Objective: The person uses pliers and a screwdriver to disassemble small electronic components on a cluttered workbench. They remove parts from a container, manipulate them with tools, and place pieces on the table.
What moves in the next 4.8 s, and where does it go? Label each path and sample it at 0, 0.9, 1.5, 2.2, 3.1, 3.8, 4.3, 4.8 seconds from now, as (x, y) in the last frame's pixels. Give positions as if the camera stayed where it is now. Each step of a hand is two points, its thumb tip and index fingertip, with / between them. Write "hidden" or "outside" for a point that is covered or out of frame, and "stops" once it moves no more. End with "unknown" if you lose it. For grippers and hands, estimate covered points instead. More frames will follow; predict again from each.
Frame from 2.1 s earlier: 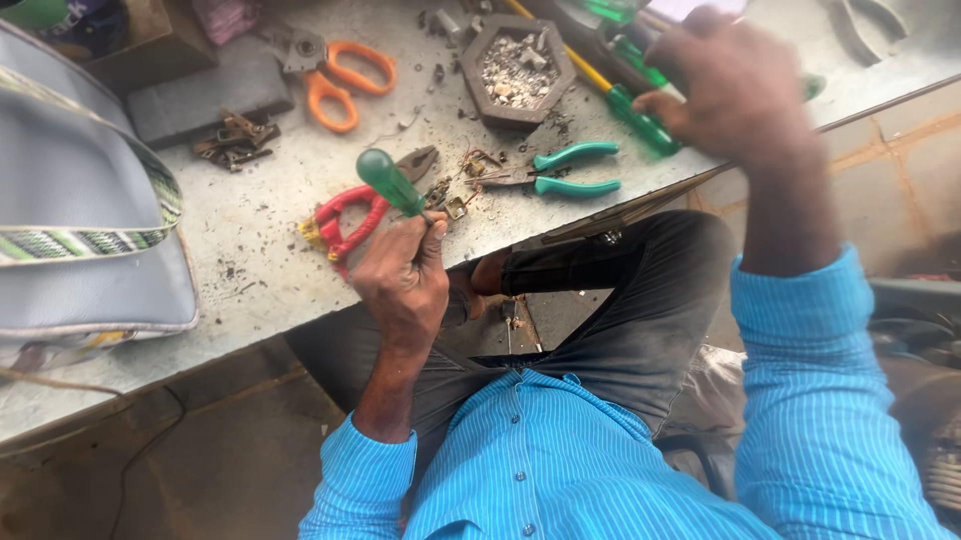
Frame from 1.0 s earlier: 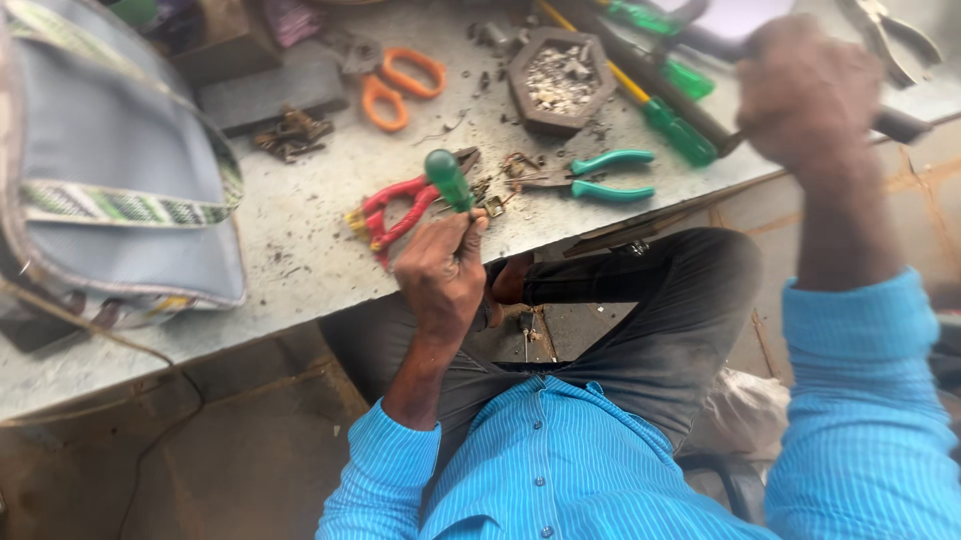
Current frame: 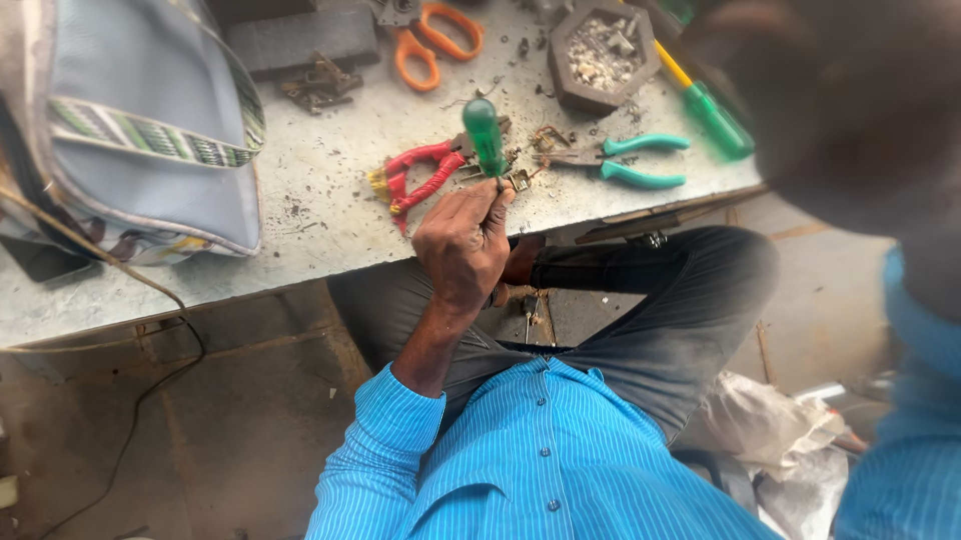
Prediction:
small green-handled screwdriver: (490, 154) (476, 184) (469, 160) (485, 175) (429, 141) (414, 122) stops
hammer with dark metal handle: (674, 37) (649, 55) (674, 69) (575, 72) (757, 86) (762, 100) stops
small metal and green switch component: hidden (510, 202) (510, 202) (510, 202) (510, 202) (502, 201) (496, 218) (505, 225)
left hand: (512, 190)/(501, 180) (508, 199)/(507, 183) (505, 195)/(501, 188) (509, 192)/(505, 186) (424, 209)/(443, 210) (417, 174)/(396, 184) (489, 237)/(485, 218) (507, 250)/(499, 223)
right hand: (677, 80)/(632, 25) (683, 90)/(655, 31) (700, 110)/(697, 48) (657, 100)/(569, 71) (741, 91)/(748, 59) (496, 223)/(508, 199) (498, 236)/(507, 225) (514, 241)/(507, 223)

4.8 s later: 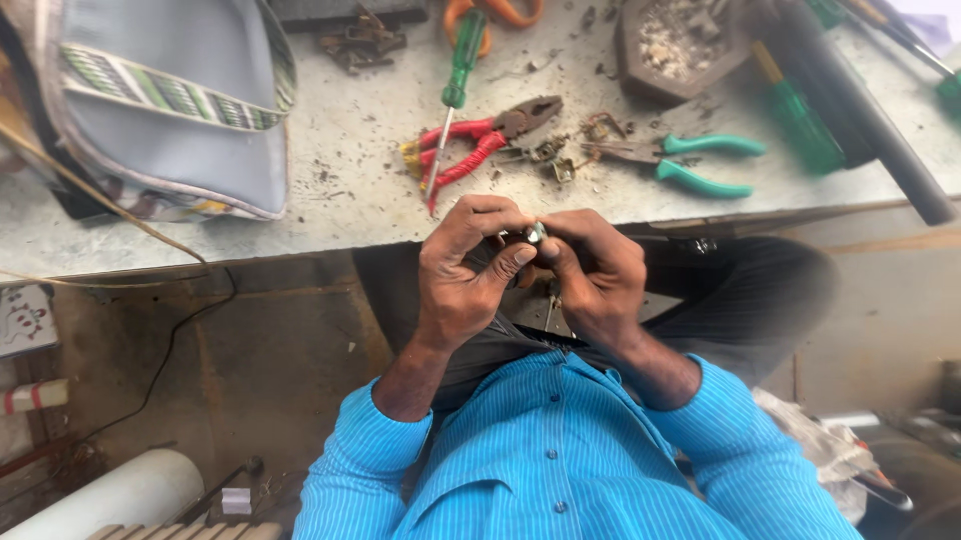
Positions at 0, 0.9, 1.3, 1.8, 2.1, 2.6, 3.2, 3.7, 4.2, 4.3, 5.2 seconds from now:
teal-handled long-nose pliers: (667, 158) (667, 158) (667, 158) (690, 163) (657, 142) (672, 156) (679, 151) stops
red-handled combination pliers: (485, 137) (485, 137) (485, 137) (488, 116) (501, 117) stops
small metal and green switch component: (535, 233) (542, 222) (531, 208) (540, 195) (545, 187) (563, 198) (597, 169) (586, 177) (669, 73) (684, 59) (671, 55)
black and green switch piece: (547, 150) (547, 150) (547, 150) (530, 86) (536, 52) stops
left hand: (535, 250)/(530, 221) (542, 230)/(545, 197) (538, 216)/(523, 190) (561, 169)/(555, 141) (558, 199)/(541, 175) (571, 207)/(555, 189) (586, 183)/(584, 164) (581, 194)/(570, 174) (671, 72)/(654, 60) (671, 70)/(662, 59) (706, 81)/(663, 39)
right hand: (544, 241)/(539, 221) (547, 258)/(548, 226) (555, 188)/(541, 159) (569, 83)/(550, 67) (635, 89)/(644, 64) (650, 189)/(680, 154) (644, 186)/(649, 178) (640, 181)/(651, 165) (657, 185)/(677, 155) stops

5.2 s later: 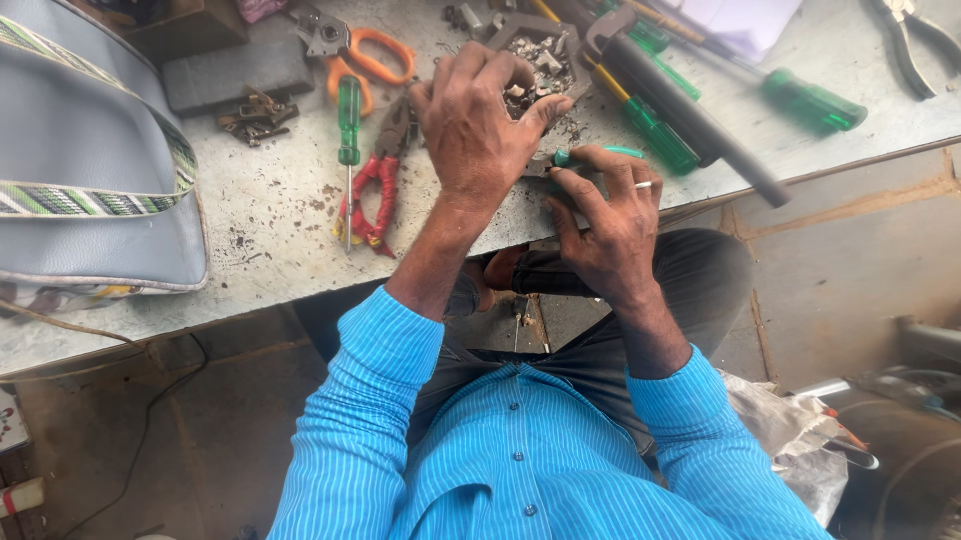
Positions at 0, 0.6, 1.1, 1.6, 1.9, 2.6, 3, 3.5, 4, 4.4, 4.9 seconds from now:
small green-handled screwdriver: (348, 158) (348, 158) (352, 118) (479, 28) (485, 31) (493, 27) (488, 29) (497, 54) (492, 72) (492, 70) (494, 64)
hammer with dark metal handle: (695, 114) (695, 114) (695, 114) (695, 114) (695, 114) (695, 114) (696, 114) (707, 94) (668, 124) (661, 122) (678, 121)
left hand: (569, 107)/(524, 77) (484, 117)/(460, 63) (367, 121)/(353, 102) (480, 18)/outside (485, 27)/(492, 5) (509, 35)/(495, 2) (521, 37)/(499, 6) (522, 60)/(512, 28) (519, 81)/(510, 49) (517, 76)/(508, 45) (518, 73)/(508, 41)
right hand: (547, 205)/(554, 178) (548, 205)/(557, 178) (548, 202)/(556, 176) (549, 203)/(557, 176) (548, 202)/(556, 176) (549, 205)/(557, 182) (689, 127)/(718, 90) (704, 113)/(718, 76) (672, 144)/(654, 91) (669, 137)/(642, 93) (688, 138)/(670, 91)

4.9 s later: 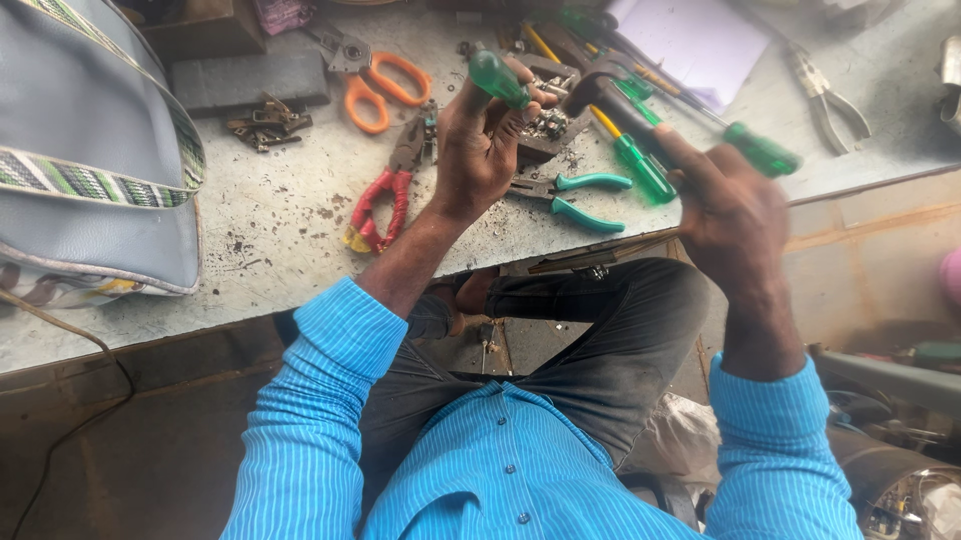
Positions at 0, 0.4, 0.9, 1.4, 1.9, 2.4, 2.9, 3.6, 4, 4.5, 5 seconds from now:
small green-handled screwdriver: (517, 94) (521, 87) (538, 52) (529, 34) (530, 28) (547, 27) (540, 31) outside (467, 30) (473, 57) (487, 47)
hammer with dark metal handle: (667, 156) (664, 160) (660, 159) (660, 160) (677, 141) hidden hidden (672, 101) (675, 122) stops
left hand: (534, 104)/(530, 76) (539, 99)/(534, 69) (556, 63)/(555, 25) (548, 50)/(546, 2) (562, 55)/outside (576, 67)/outside (562, 68)/outside (502, 35)/outside (475, 48)/(468, 23) (480, 72)/(472, 49) (486, 86)/(476, 44)
right hand: (672, 171)/(660, 130) (670, 183)/(653, 143) (664, 181)/(652, 139) (664, 184)/(652, 143) (690, 166)/(680, 129) outside (792, 21)/(772, 11) (684, 143)/(690, 124) (676, 151)/(677, 136) (555, 148)/(559, 113) (562, 127)/(567, 117)

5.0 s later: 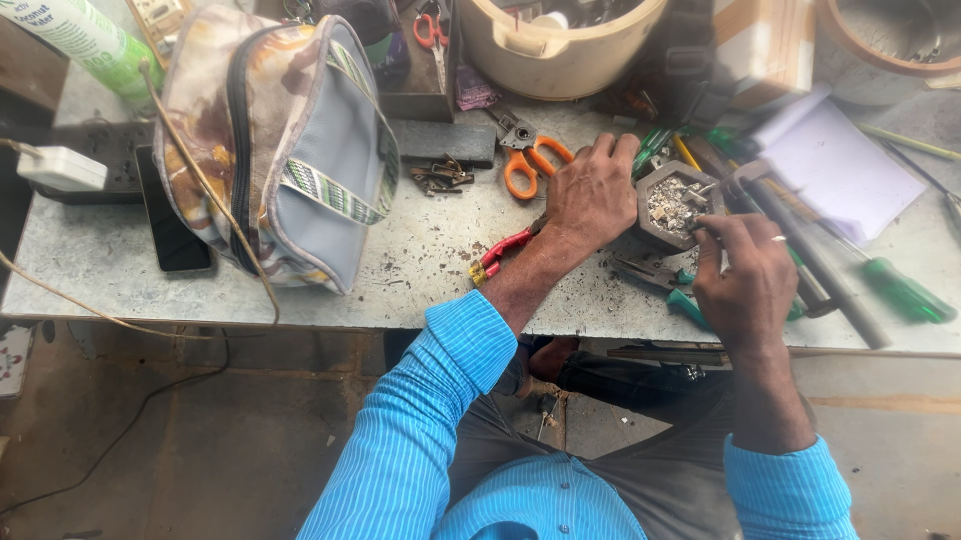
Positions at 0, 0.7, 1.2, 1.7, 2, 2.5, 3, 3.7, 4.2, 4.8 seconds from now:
teal-handled long-nose pliers: (679, 287) (679, 287) (679, 287) (679, 287) (679, 287) (701, 289) (732, 265) (731, 257) (719, 260) (729, 273)
small metal and green switch component: (694, 224) (722, 202) (716, 206) (687, 169) (666, 145) (677, 196) (663, 202) (665, 208) (659, 208) (648, 182)
left hand: (628, 183)/(629, 148) (698, 215)/(715, 191) (700, 227)/(710, 202) (685, 183)/(682, 169) (666, 160)/(664, 132) (668, 213)/(673, 180) (650, 222)/(672, 190) (654, 231)/(679, 198) (650, 224)/(676, 195) (637, 194)/(651, 173)
right hand: (697, 232)/(703, 224) (714, 219)/(728, 205) (712, 217)/(715, 208) (757, 208)/(757, 201) (757, 262)/(767, 247) (690, 305)/(708, 272) (725, 265)/(734, 239) (740, 263)/(747, 228) (712, 263)/(732, 258) (708, 274)/(720, 242)

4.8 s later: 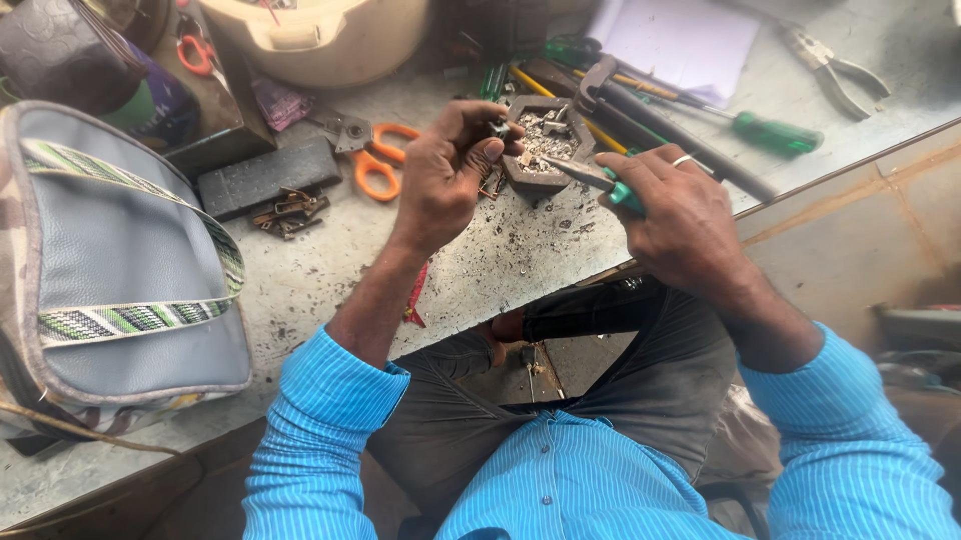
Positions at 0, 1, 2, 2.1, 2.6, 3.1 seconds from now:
teal-handled long-nose pliers: (619, 187) (596, 175) (586, 178) (591, 182) (616, 189) (602, 192)
small metal and green switch component: (500, 129) (526, 164) (524, 167) (523, 158) (531, 158) (537, 162)
left hand: (500, 143)/(503, 114) (533, 180)/(525, 131) (534, 181)/(537, 176) (536, 173)/(533, 154) (542, 181)/(539, 139) (544, 185)/(539, 145)
right hand: (601, 196)/(599, 158) (591, 185)/(600, 142) (577, 177)/(585, 164) (575, 188)/(578, 164) (596, 202)/(602, 172) (577, 210)/(616, 161)

